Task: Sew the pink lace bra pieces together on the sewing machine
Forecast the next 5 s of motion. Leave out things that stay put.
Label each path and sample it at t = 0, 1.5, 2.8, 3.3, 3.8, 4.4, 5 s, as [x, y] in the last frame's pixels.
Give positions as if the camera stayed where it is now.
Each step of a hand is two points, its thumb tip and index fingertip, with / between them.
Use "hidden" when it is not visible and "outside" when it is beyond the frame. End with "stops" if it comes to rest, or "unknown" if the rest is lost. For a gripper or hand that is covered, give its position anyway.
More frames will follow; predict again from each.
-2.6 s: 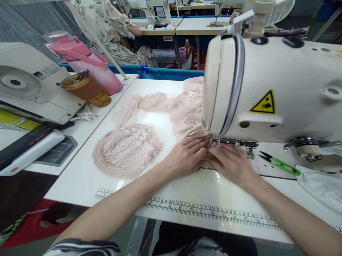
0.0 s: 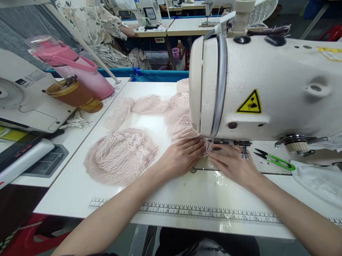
pink lace bra piece: [188, 132] [186, 131] [185, 122] [190, 126] [190, 126] [190, 126] hidden
pink lace bra piece: [122, 155] [122, 155] [122, 155] [113, 160] [122, 154] [201, 175] [197, 165]
left hand: [201, 156]/[208, 150] [203, 155]/[206, 147] [201, 135]/[200, 136] [162, 145]/[163, 135] [97, 143]/[117, 141] [215, 178]/[217, 170] [206, 159]/[213, 148]
right hand: [213, 158]/[209, 154] [214, 155]/[211, 148] [219, 146]/[218, 145] [221, 150]/[222, 144] [220, 148]/[221, 147] [225, 153]/[210, 153] [225, 151]/[213, 153]

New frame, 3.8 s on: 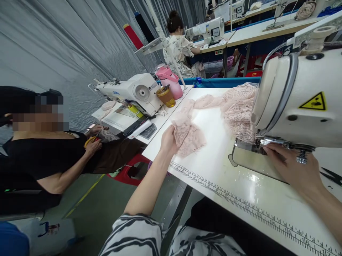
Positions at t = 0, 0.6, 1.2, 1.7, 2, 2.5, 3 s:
pink lace bra piece: [185, 134] [243, 166] [239, 158] [236, 156] [236, 154] stops
left hand: [179, 122]/[186, 124] [257, 172]/[260, 166] [250, 155]/[259, 148] [246, 154]/[258, 147] stops
right hand: [268, 150]/[269, 151] [273, 155]/[255, 151] [273, 155]/[258, 153] [270, 156]/[257, 151] [268, 154]/[258, 148] [268, 151]/[255, 145] [267, 151]/[259, 150]

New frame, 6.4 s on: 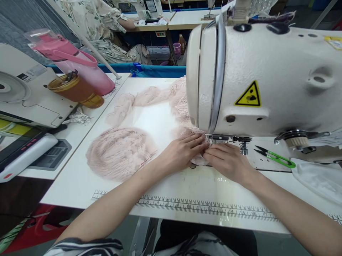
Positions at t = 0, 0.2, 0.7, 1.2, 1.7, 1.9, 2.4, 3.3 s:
left hand: [193, 153]/[207, 144] [192, 152]/[208, 143] [196, 153]/[207, 143] [202, 153]/[207, 142] [201, 152]/[207, 142] [200, 150]/[208, 142] [198, 151]/[206, 146] [199, 153]/[205, 144]
right hand: [212, 154]/[206, 158] [213, 154]/[205, 157] [214, 152]/[207, 154] [220, 149]/[213, 149] [219, 147]/[212, 146] [218, 148]/[214, 147] [216, 151]/[208, 152] [215, 151]/[207, 153]

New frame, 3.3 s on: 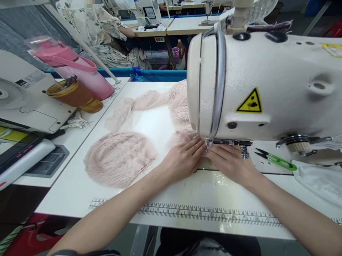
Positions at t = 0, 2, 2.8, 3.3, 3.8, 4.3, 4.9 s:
left hand: [199, 157]/[206, 147] [203, 157]/[206, 153] [204, 160]/[196, 167] [205, 170]/[212, 150] [200, 165]/[211, 150] [197, 161]/[210, 149] [201, 164]/[210, 147]
right hand: [215, 154]/[207, 156] [221, 151]/[214, 150] [210, 169]/[208, 174] [212, 168]/[207, 172] [206, 171]/[205, 175] [203, 171]/[203, 175] [211, 165]/[208, 170]

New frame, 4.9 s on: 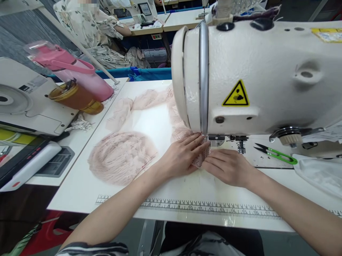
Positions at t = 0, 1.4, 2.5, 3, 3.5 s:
pink lace bra piece: [191, 145] [191, 142] [189, 138] [189, 136] [188, 135]
left hand: [200, 160]/[209, 143] [199, 156]/[207, 147] [197, 151]/[203, 141] [201, 152]/[206, 142] [201, 151]/[207, 144]
right hand: [209, 161]/[207, 166] [214, 157]/[207, 159] [217, 150]/[208, 154] [221, 145]/[212, 144] [217, 142]/[209, 141]

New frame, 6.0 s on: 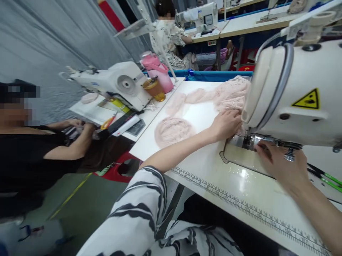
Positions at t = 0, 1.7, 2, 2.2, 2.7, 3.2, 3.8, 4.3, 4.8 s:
pink lace bra piece: [231, 111] [238, 124] [238, 124] [238, 124] hidden hidden hidden hidden hidden
pink lace bra piece: [174, 132] [188, 151] [234, 174] [238, 177] [231, 162] [231, 160] [229, 157] [229, 151] [236, 149]
left hand: [240, 123]/[239, 122] [204, 131]/[198, 136] [241, 143]/[240, 143] [254, 171]/[254, 155] [241, 161]/[248, 145] [240, 159]/[250, 145] [241, 157]/[249, 144] [233, 183]/[231, 183] [224, 160]/[224, 162]
right hand: [256, 147]/[260, 144] [258, 143]/[258, 143] [266, 143]/[263, 150] [269, 146]/[260, 147] [256, 144]/[251, 141] [257, 145]/[250, 141] [263, 149]/[253, 146] [262, 156]/[252, 160] [246, 165]/[248, 160]

